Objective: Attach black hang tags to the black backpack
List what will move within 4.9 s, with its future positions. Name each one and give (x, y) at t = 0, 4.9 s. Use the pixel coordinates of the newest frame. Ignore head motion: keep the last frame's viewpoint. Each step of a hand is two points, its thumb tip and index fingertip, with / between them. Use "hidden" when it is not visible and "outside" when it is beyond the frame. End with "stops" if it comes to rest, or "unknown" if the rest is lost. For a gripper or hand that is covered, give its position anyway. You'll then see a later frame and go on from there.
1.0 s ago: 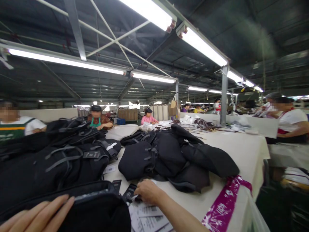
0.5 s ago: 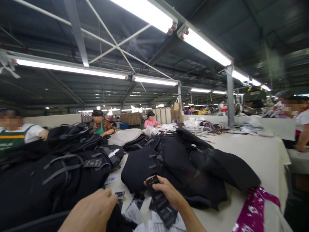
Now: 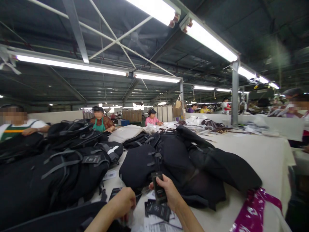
black backpack: (65, 220) outside
left hand: (143, 203)/(137, 212) outside

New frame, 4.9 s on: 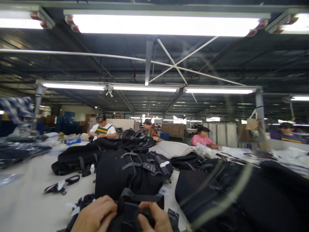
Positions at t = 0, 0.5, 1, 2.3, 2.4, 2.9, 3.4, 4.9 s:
black backpack: (128, 218) (125, 222) outside outside stops
left hand: (115, 211)/(116, 220) (115, 209)/(115, 216) (122, 220)/(128, 214) (125, 224)/outside (125, 223)/outside (124, 223)/(125, 231) (124, 224)/outside (124, 219)/(128, 220)

